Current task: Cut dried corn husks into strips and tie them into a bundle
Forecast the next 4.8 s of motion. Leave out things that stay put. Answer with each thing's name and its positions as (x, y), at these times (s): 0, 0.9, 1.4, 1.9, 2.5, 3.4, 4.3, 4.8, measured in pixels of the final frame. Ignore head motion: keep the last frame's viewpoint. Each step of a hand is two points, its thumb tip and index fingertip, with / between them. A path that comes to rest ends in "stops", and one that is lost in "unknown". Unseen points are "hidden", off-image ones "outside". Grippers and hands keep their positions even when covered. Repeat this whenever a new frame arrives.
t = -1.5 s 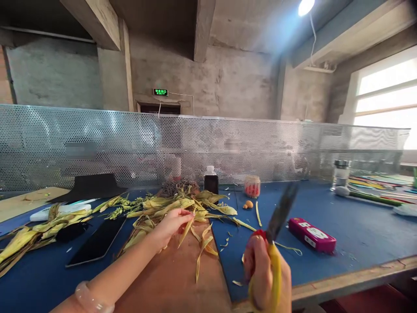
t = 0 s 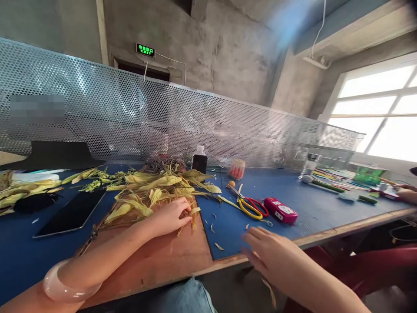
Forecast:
bunch of dried corn husk strips: (191, 212) (190, 212) (173, 201) (174, 198) (171, 204) (171, 201) (173, 191) (172, 193)
left hand: (192, 217)/(191, 218) (189, 214)/(189, 215) (179, 190)/(182, 193) (175, 189)/(174, 180) (182, 191)/(181, 193) (184, 192)/(180, 196) (181, 186)/(180, 192) (179, 185)/(176, 193)
right hand: (242, 246)/(239, 250) (260, 260)/(253, 260) (261, 258)/(261, 261) (188, 206)/(191, 205) (179, 191)/(179, 195) (179, 193)/(180, 192) (236, 195)/(236, 197) (255, 201)/(255, 196)

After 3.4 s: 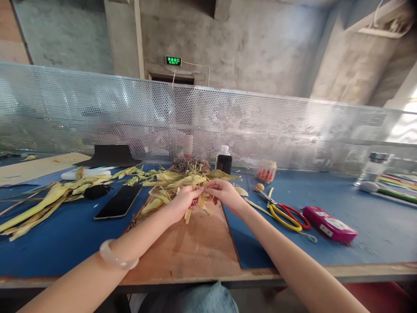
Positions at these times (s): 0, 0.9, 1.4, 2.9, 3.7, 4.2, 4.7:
scissors with red and yellow handles: (280, 212) (281, 209) (279, 200) (224, 218) (226, 219) stops
bunch of dried corn husk strips: (197, 198) (198, 188) (197, 190) (199, 197) (198, 198) (199, 195) (201, 196)
left hand: (209, 190)/(205, 194) (206, 184)/(205, 190) (204, 182)/(201, 190) (209, 185)/(205, 193) (211, 186)/(207, 192) stops
right hand: (204, 191)/(205, 189) (265, 198)/(266, 200) (290, 206)/(290, 201) (221, 219)/(227, 229) (220, 219)/(228, 234) stops

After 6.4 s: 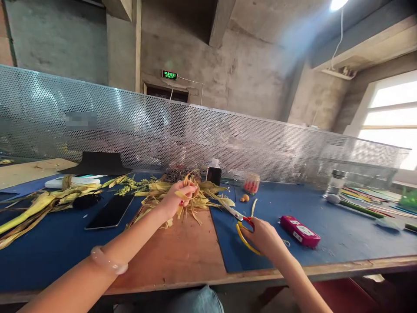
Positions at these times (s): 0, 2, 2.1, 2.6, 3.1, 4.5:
scissors with red and yellow handles: (243, 223) (252, 232) stops
bunch of dried corn husk strips: (187, 190) (186, 200) (186, 200) (188, 199) (188, 206) (188, 196)
left hand: (198, 188)/(194, 190) (195, 197)/(192, 197) (195, 196)/(191, 197) (192, 193)/(193, 195) (195, 196)/(198, 196) (191, 190)/(195, 189)

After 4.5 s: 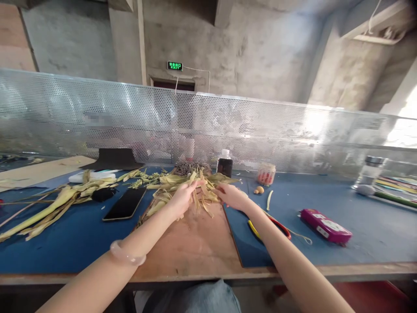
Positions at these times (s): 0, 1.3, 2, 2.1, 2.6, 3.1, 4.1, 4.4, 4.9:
scissors with red and yellow handles: (267, 226) (243, 235) (253, 239) (253, 238) (260, 242) (258, 234) (256, 223) stops
bunch of dried corn husk strips: (197, 187) (202, 172) (221, 173) (222, 174) (237, 173) (248, 163) (195, 191) (192, 188) (195, 195)
left hand: (200, 181)/(204, 180) (197, 170)/(198, 160) (214, 171)/(210, 156) (214, 171)/(212, 158) (229, 168)/(233, 157) (241, 154)/(253, 146) (201, 181)/(205, 183) (194, 176)/(195, 184) (198, 181)/(202, 185)
right hand: (216, 190)/(218, 197) (237, 229)/(237, 230) (245, 230)/(239, 235) (245, 231)/(240, 237) (251, 237)/(244, 239) unknown

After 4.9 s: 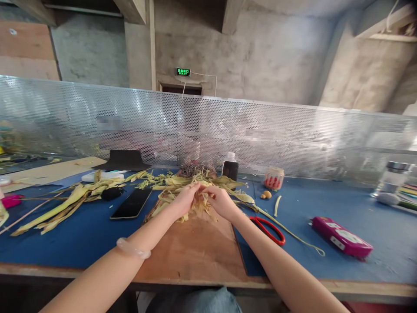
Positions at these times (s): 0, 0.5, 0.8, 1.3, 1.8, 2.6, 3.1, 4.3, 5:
right hand: (208, 196)/(199, 196) (204, 198)/(199, 198) (205, 198)/(201, 195) (201, 202)/(199, 196) (199, 203)/(198, 197) (201, 201)/(201, 200) (199, 199)/(202, 204) (196, 199)/(200, 201) (199, 203)/(201, 200)

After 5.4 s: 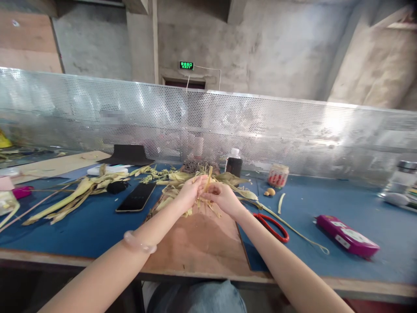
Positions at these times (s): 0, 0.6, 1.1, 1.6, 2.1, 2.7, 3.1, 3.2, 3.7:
bunch of dried corn husk strips: (206, 188) (205, 193) (205, 197) (203, 198) (206, 191) (204, 185) (203, 184) (203, 179) (199, 176)
left hand: (205, 178)/(209, 177) (208, 180)/(211, 179) (212, 182)/(220, 185) (214, 181)/(222, 188) (210, 175)/(221, 186) (210, 178)/(215, 181) (207, 178)/(212, 181) (205, 176)/(210, 180) (201, 174)/(207, 176)
right hand: (203, 196)/(203, 195) (203, 202)/(200, 199) (201, 210)/(201, 205) (198, 215)/(198, 206) (201, 198)/(207, 195) (205, 192)/(204, 190) (208, 188)/(208, 188) (211, 186)/(211, 186) (215, 193)/(215, 194)

